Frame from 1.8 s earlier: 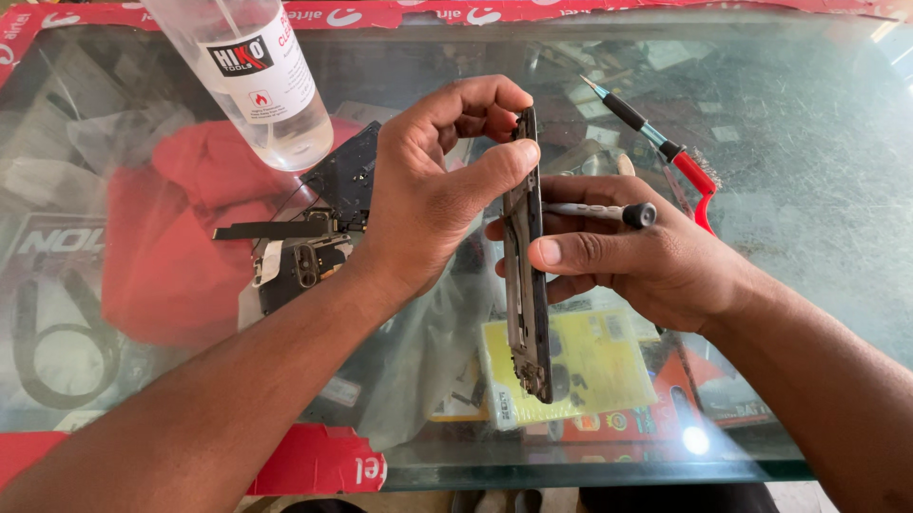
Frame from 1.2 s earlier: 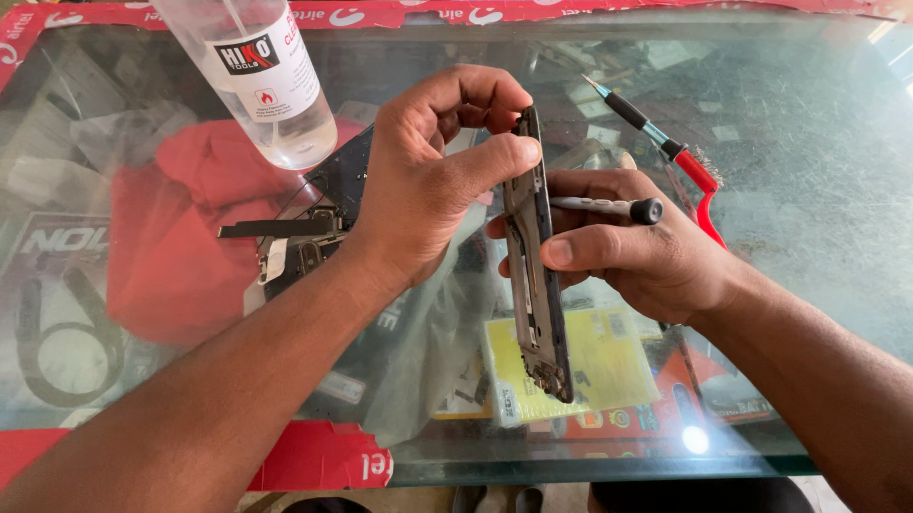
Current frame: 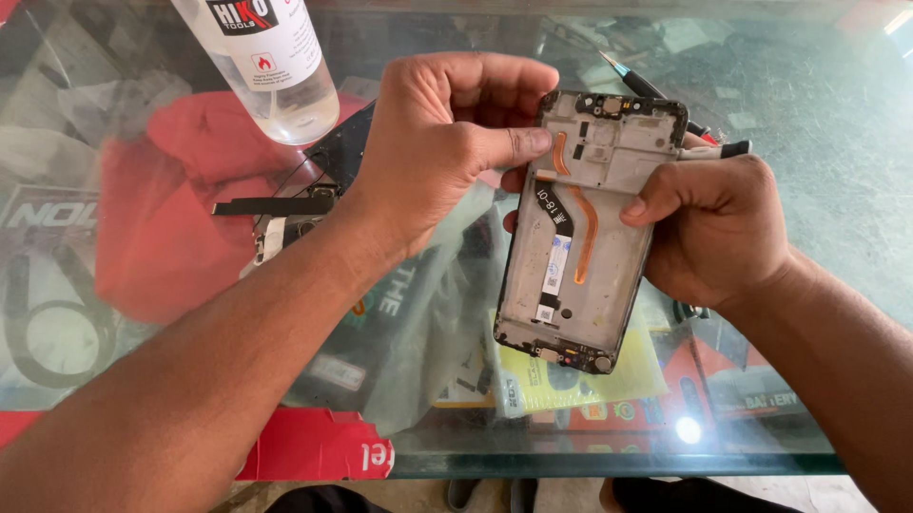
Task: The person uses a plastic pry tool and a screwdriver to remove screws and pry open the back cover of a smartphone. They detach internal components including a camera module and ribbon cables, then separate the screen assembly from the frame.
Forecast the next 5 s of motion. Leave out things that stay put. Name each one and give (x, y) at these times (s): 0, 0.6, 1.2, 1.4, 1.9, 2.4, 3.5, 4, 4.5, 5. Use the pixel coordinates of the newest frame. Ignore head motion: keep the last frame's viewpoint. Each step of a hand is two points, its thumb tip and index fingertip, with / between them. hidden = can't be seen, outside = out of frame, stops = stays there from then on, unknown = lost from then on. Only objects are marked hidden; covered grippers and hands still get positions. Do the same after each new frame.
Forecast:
smartphone screen and frame assembly: (588, 231) (597, 178) (643, 139) (649, 133) (646, 118) (692, 90) (721, 98) (710, 112) (700, 105) (694, 105)
white screwdriver with black cap: (702, 152) (722, 125) (756, 111) (767, 109) (795, 102) (712, 97) hidden hidden hidden hidden
left hand: (540, 135)/(551, 75) (556, 164)/(550, 134) (580, 224)/(573, 215) (553, 273)/(554, 267) (569, 147)/(558, 133) (593, 223)/(628, 144) (606, 242)/(663, 181) (610, 249)/(663, 194) (574, 232)/(643, 177) (570, 230)/(633, 176)
right hand: (637, 195)/(589, 152) (639, 139)/(609, 90) (671, 113)/(660, 60) (681, 111)/(672, 52) (707, 96)/(710, 34) (755, 65)/(698, 32) (806, 80)/(631, 35) (785, 108)/(616, 54) (742, 96)/(632, 60) (728, 100)/(633, 68)

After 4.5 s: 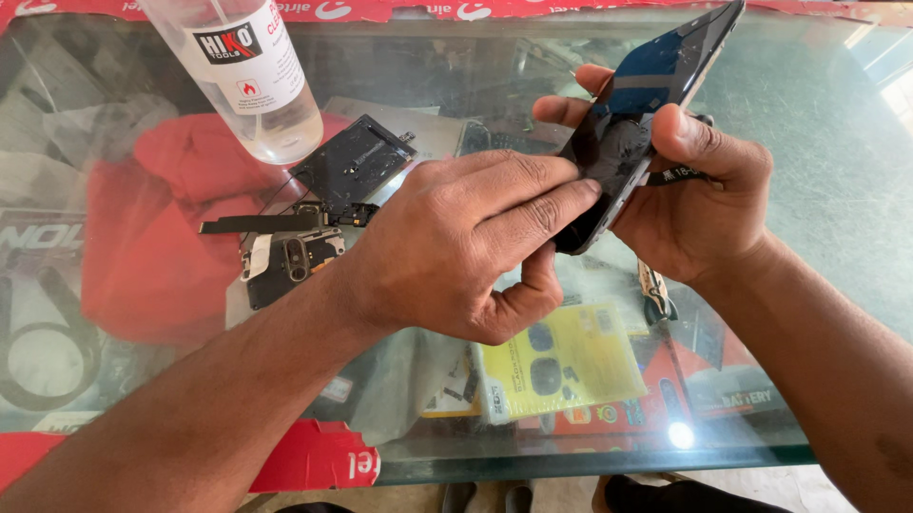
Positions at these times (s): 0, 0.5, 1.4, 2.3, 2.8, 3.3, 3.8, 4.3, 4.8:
smartphone screen and frame assembly: (645, 125) (640, 125) (642, 127) (646, 124) (648, 122) (650, 124) (654, 122) (660, 121) (587, 158)
white screwdriver with black cap: hidden hidden (690, 131) (712, 131) (708, 130) (710, 136) (716, 133) (737, 115) (640, 187)
left hand: (538, 241)/(595, 190) (536, 239)/(587, 190) (535, 251)/(576, 207) (526, 262)/(576, 203) (526, 247)/(575, 195) (523, 249)/(573, 199) (524, 248)/(574, 194) (532, 247)/(587, 188) (598, 244)/(528, 63)
right hand: (682, 117)/(589, 84) (671, 120)/(590, 91) (655, 135)/(597, 86) (647, 147)/(624, 82) (647, 142)/(628, 82) (648, 144)/(623, 78) (650, 145)/(630, 75) (661, 140)/(632, 79) (603, 194)/(555, 96)

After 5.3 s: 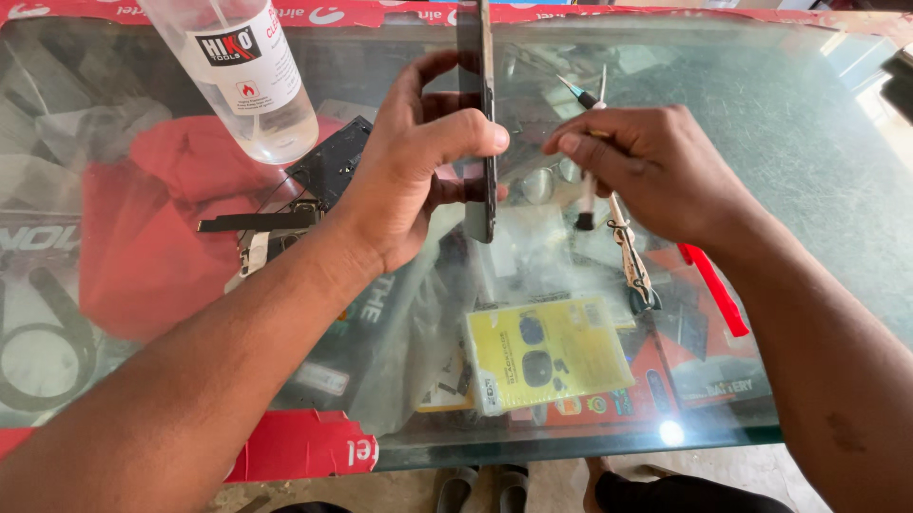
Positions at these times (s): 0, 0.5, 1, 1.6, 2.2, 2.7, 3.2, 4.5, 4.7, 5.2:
smartphone screen and frame assembly: (478, 117) (487, 121) (486, 119) (481, 118) (486, 106) (486, 108) (478, 105) (489, 130) stops
white screwdriver with black cap: (591, 168) (465, 219) (465, 219) hidden hidden hidden hidden hidden hidden hidden
black and teal screwdriver: (582, 95) (582, 95) (582, 95) (609, 87) (659, 49) (659, 49) (652, 32) (654, 231) hidden hidden
metal tweezers: hidden (659, 203) (692, 216) (642, 109) (699, 204) (706, 215) (676, 46) (685, 167) (693, 233) (681, 264)
red wire brush: (699, 264) (699, 264) (734, 240) (690, 161) stops
left hand: (495, 140)/(471, 62) (505, 151)/(463, 53) (509, 148)/(466, 61) (509, 149)/(454, 71) (520, 136)/(465, 68) (519, 141)/(460, 71) (514, 145)/(454, 65) (522, 152)/(455, 75) (524, 142)/(452, 72) (528, 149)/(447, 74)
right hand: (566, 141)/(554, 145) (667, 170)/(682, 158) (650, 186)/(674, 181) (653, 78)/(617, 79) (651, 199)/(622, 184) (632, 204)/(612, 199) (660, 21)/(669, 28) (678, 200)/(665, 168) (623, 196)/(617, 194) (612, 233)/(617, 225)

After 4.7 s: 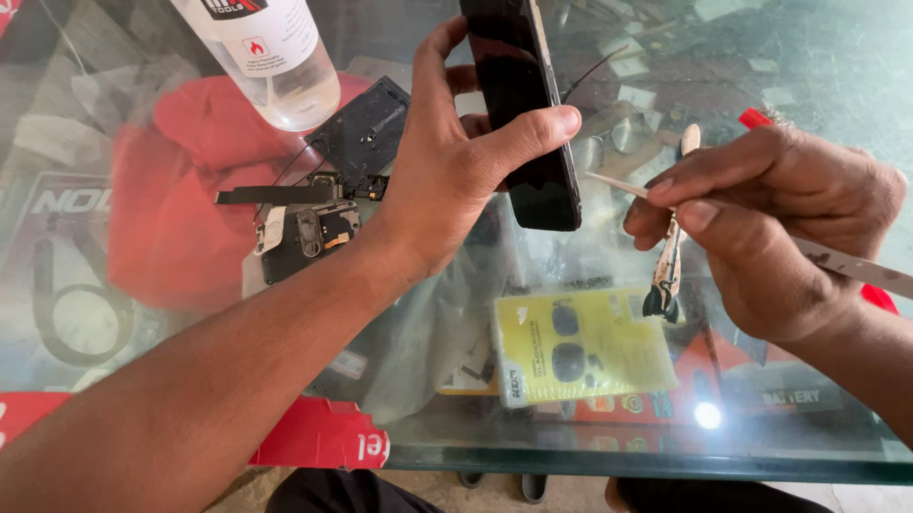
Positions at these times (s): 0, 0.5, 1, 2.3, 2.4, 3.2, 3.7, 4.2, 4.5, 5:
smartphone screen and frame assembly: (524, 97) (524, 100) (526, 99) (539, 104) (542, 104) (543, 112) (546, 115) (546, 114) (544, 114) (552, 113)
metal tweezers: (778, 242) (755, 280) (753, 287) (767, 276) (773, 273) (785, 277) (782, 279) (781, 288) (779, 287) (783, 295)
left hand: (562, 117)/(481, 26) (567, 126)/(475, 27) (569, 128)/(479, 25) (584, 143)/(491, 22) (586, 144)/(496, 23) (586, 155)/(498, 34) (599, 155)/(501, 25) (593, 158)/(499, 30) (594, 159)/(497, 29) (605, 162)/(505, 29)
right hand: (687, 188)/(679, 184) (667, 233)/(674, 223) (670, 243)/(668, 232) (656, 232)/(672, 223) (661, 232)/(676, 223) (683, 232)/(701, 228) (675, 232)/(693, 224) (675, 233)/(692, 231) (668, 233)/(685, 230) (662, 239)/(679, 231)

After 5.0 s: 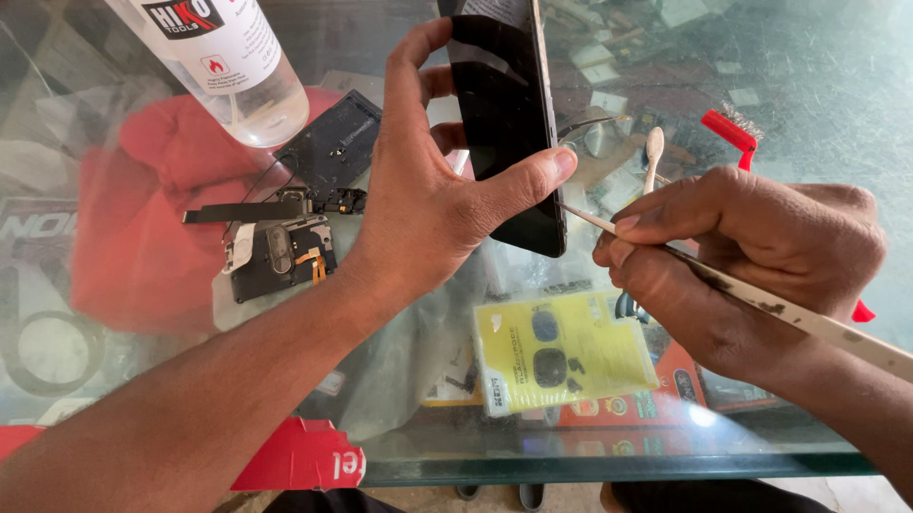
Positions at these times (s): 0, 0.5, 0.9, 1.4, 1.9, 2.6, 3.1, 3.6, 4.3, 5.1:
smartphone screen and frame assembly: (509, 118) (539, 126) (520, 125) (511, 123) (504, 123) (500, 114) stops
metal tweezers: (742, 291) (765, 280) (754, 306) (748, 283) (737, 224) (732, 317) (734, 322) (746, 246) (733, 203) (746, 319)
left hand: (563, 165)/(460, 37) (582, 192)/(484, 25) (575, 185)/(459, 28) (570, 173)/(457, 25) (560, 174)/(453, 31) (555, 164)/(447, 37) (555, 158)/(445, 39) (560, 165)/(445, 47) (552, 167)/(464, 71) (549, 163)/(470, 64)
right hand: (624, 239)/(640, 231) (615, 243)/(622, 241) (608, 254)/(614, 245) (613, 246)/(610, 243) (607, 225)/(610, 233) (598, 251)/(599, 235) (600, 263)/(598, 246) (602, 243)/(603, 244) (603, 221)/(607, 228) (597, 268)/(603, 257)

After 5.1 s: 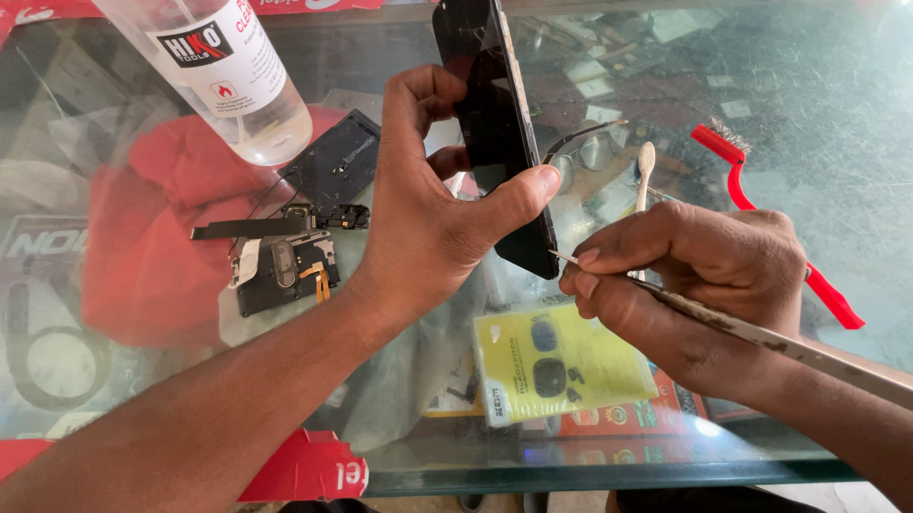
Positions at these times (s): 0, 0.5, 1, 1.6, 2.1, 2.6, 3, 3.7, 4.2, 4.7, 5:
smartphone screen and frame assembly: (498, 131) (502, 135) (510, 137) (520, 139) (524, 138) (529, 142) (531, 143) (527, 139) (523, 142) (526, 144) (508, 135)
metal tweezers: (735, 328) (735, 328) (739, 307) (749, 305) (756, 294) (752, 307) (747, 311) (736, 297) (740, 277) (734, 282) (777, 271)
left hand: (545, 180)/(468, 88) (549, 186)/(468, 101) (557, 196)/(471, 102) (563, 211)/(487, 95) (561, 213)/(489, 97) (556, 242)/(500, 88) (564, 265)/(499, 109) (560, 256)/(501, 109) (560, 259)/(497, 110) (556, 256)/(495, 114) (553, 222)/(478, 108)
right hand: (592, 279)/(598, 270) (596, 269)/(602, 253) (595, 247)/(601, 243) (611, 253)/(619, 252) (609, 251)/(622, 249) (602, 258)/(616, 255) (599, 260)/(614, 257) (567, 294)/(644, 274) (576, 277)/(642, 259) (581, 284)/(653, 245) (663, 220)/(602, 220)

